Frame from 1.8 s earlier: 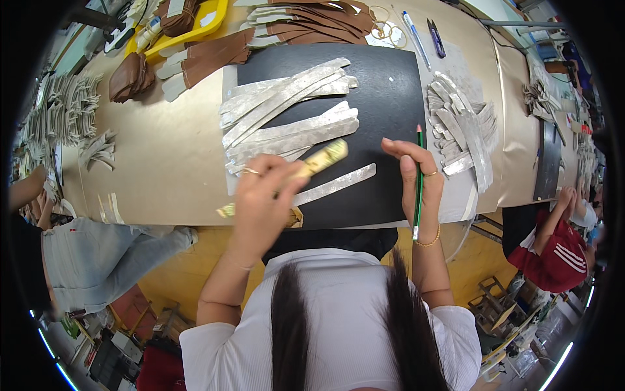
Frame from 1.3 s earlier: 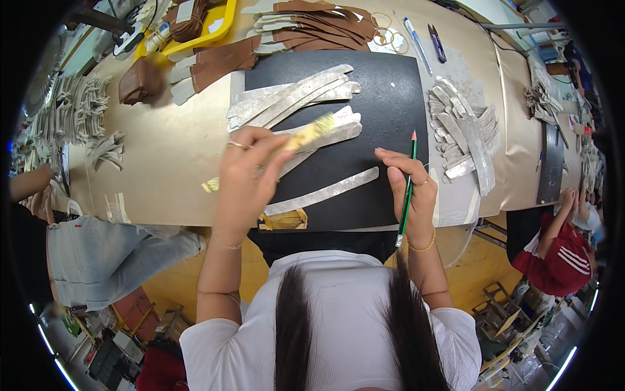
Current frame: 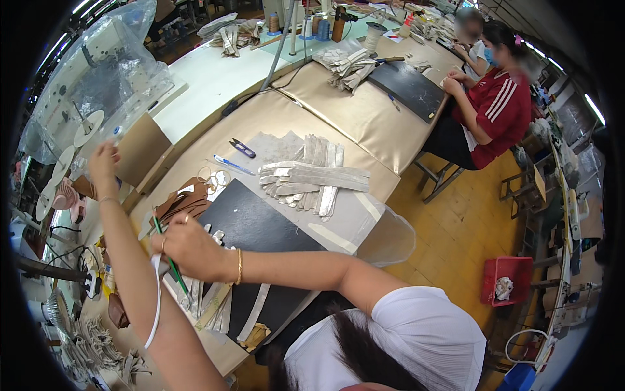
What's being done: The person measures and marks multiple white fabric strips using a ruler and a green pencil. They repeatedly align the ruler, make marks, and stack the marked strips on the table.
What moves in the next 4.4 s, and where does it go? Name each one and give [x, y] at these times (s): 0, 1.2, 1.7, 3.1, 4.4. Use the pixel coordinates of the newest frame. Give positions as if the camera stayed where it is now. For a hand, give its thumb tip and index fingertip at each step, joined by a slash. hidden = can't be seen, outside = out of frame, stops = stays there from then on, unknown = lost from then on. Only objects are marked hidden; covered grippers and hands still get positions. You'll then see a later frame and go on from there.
green pencil: [171, 259] [242, 131] [229, 200] [230, 252] [244, 243]
white face mask: [159, 279] [194, 124] [184, 210] [172, 238] [174, 237]
left hand: [110, 140]/[113, 140] [198, 200]/[232, 228] [177, 213]/[196, 205] [192, 256]/[181, 222] [193, 252]/[200, 237]
right hand: [165, 256]/[161, 252] [213, 127]/[218, 120] [208, 212]/[215, 212] [209, 267]/[198, 258] [216, 261]/[211, 248]

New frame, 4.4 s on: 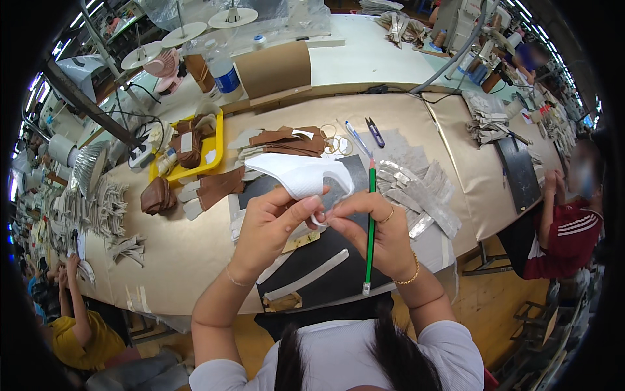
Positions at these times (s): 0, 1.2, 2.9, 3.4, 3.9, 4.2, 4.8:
green pencil: [371, 227] [375, 219] hidden hidden hidden [353, 218] [344, 224]
yellow ruler template: [291, 244] [291, 244] [291, 244] [291, 244] [291, 244] [291, 244] [278, 250]
left hand: [315, 203]/[325, 192] [312, 216]/[319, 204] outside unknown
right hand: [330, 224]/[337, 211] [338, 219]/[353, 206] outside unknown

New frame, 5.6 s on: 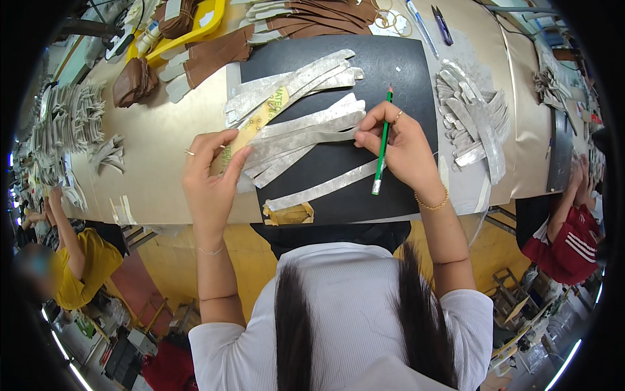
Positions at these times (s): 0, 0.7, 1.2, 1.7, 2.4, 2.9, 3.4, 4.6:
green pencil: [384, 140] [374, 157] [418, 152] [413, 157] [437, 170] [418, 167] [382, 168] [413, 162]
yellow ruler template: [249, 129] [265, 151] [312, 180] [320, 178] [319, 178] [317, 180] [315, 181] [286, 192]
white fabric strip: [305, 126] [310, 178] [330, 187] stops
white fabric strip: hidden hidden hidden hidden hidden [302, 130] [302, 130] [327, 162]
left hand: [246, 147]/[234, 134] [261, 167]/[251, 152] [323, 188]/[322, 170] [333, 186]/[334, 169] [335, 183]/[335, 168] [335, 179]/[336, 165] [337, 178]/[338, 167] [297, 201]/[294, 182]
right hand: [355, 136]/[361, 127] [362, 154]/[360, 149] [399, 143]/[402, 126] [393, 150]/[397, 135] [398, 149]/[388, 140] [373, 154]/[374, 154] [345, 165]/[354, 164] [390, 150]/[400, 147]

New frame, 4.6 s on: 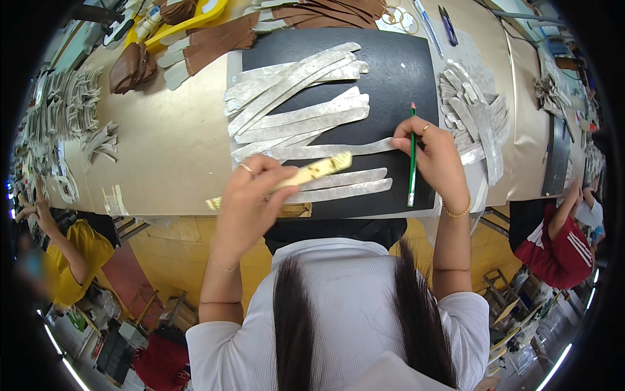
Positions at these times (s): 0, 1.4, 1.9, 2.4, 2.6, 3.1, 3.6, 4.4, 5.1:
green pencil: [413, 154] [423, 158] [404, 171] [382, 171] [406, 159] [378, 125] [399, 154] [408, 150] [423, 160]
yellow ruler template: [283, 180] [314, 162] [312, 163] [312, 163] [311, 165] [297, 174] [262, 146] [302, 161] [304, 162]
white fabric strip: [327, 151] hidden hidden hidden hidden [321, 176] stops
white fabric strip: [303, 115] [303, 115] [303, 115] [303, 115] [303, 115] [303, 113] [318, 150] hidden hidden
left hand: [295, 190]/[293, 170] [331, 169]/[334, 155] [331, 167]/[335, 156] [332, 165]/[335, 157] [332, 169]/[334, 158] [308, 182]/[309, 163] [266, 156]/[260, 136] [317, 169]/[317, 154] [319, 168]/[319, 153]
right hand: [391, 141]/[400, 139] [410, 134]/[411, 124] [360, 159]/[365, 155] [351, 159]/[358, 159] [360, 147]/[365, 139] [357, 119]/[365, 111] [377, 142]/[384, 139] [387, 140]/[393, 126] [390, 132]/[390, 112]

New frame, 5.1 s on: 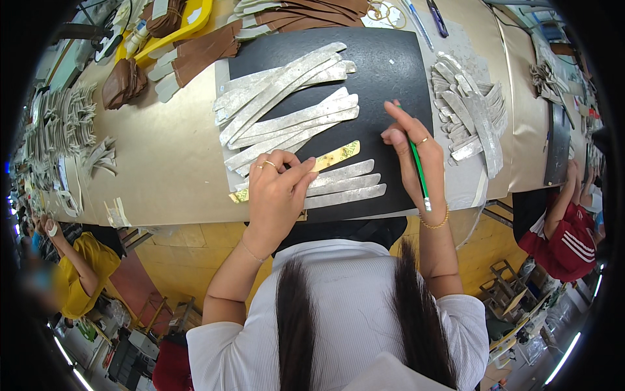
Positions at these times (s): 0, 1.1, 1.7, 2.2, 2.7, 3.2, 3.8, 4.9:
green pencil: [417, 162] [382, 155] [369, 111] [395, 144] [393, 141] [401, 137] [369, 142] [404, 145]
yellow ruler template: [298, 170] [298, 173] hidden hidden [280, 368] [278, 364] [257, 128] [291, 170]
white fabric strip: [294, 124] [294, 124] [290, 122] [305, 142] [306, 141] [314, 147] [300, 150] hidden
left hand: [313, 176]/[312, 161] [316, 174]/[316, 164] [192, 255]/[199, 229] unknown
right hand: [383, 135]/[381, 115] [335, 153]/[340, 145] [357, 109]/[357, 102] [379, 137]/[378, 135] [381, 135]/[378, 132] [387, 134]/[385, 130] [355, 141]/[358, 136] [383, 137]/[390, 129]

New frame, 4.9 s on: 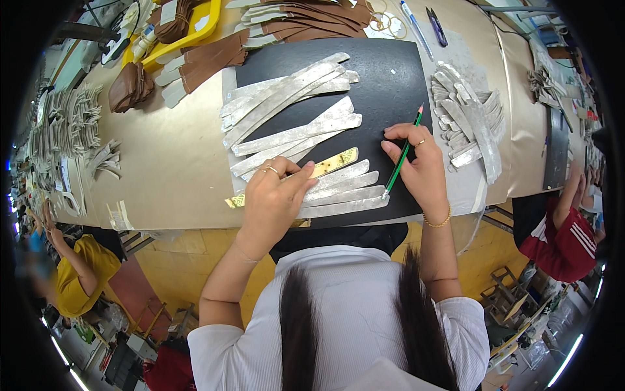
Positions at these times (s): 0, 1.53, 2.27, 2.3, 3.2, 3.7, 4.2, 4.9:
green pencil: [404, 152] [370, 168] [369, 126] [369, 127] [372, 145] [400, 146] [406, 154] [373, 153]
yellow ruler template: [295, 177] [294, 181] [299, 192] [298, 192] [278, 173] [291, 166] stops
white fabric strip: [298, 134] [298, 134] [293, 140] [293, 140] [303, 165] hidden hidden hidden
left hand: [312, 181]/[312, 164] [320, 176]/[320, 167] [320, 193]/[319, 181] [318, 194]/[316, 181] [299, 177]/[296, 161] [312, 171]/[313, 155] [313, 166]/[314, 154] [313, 165]/[316, 154]
right hand: [384, 144]/[391, 136] [332, 168]/[338, 165] [359, 123]/[365, 115] [358, 124]/[364, 116] [359, 146]/[366, 136] [385, 138]/[391, 131] [384, 133]/[379, 116] [333, 152]/[340, 152]

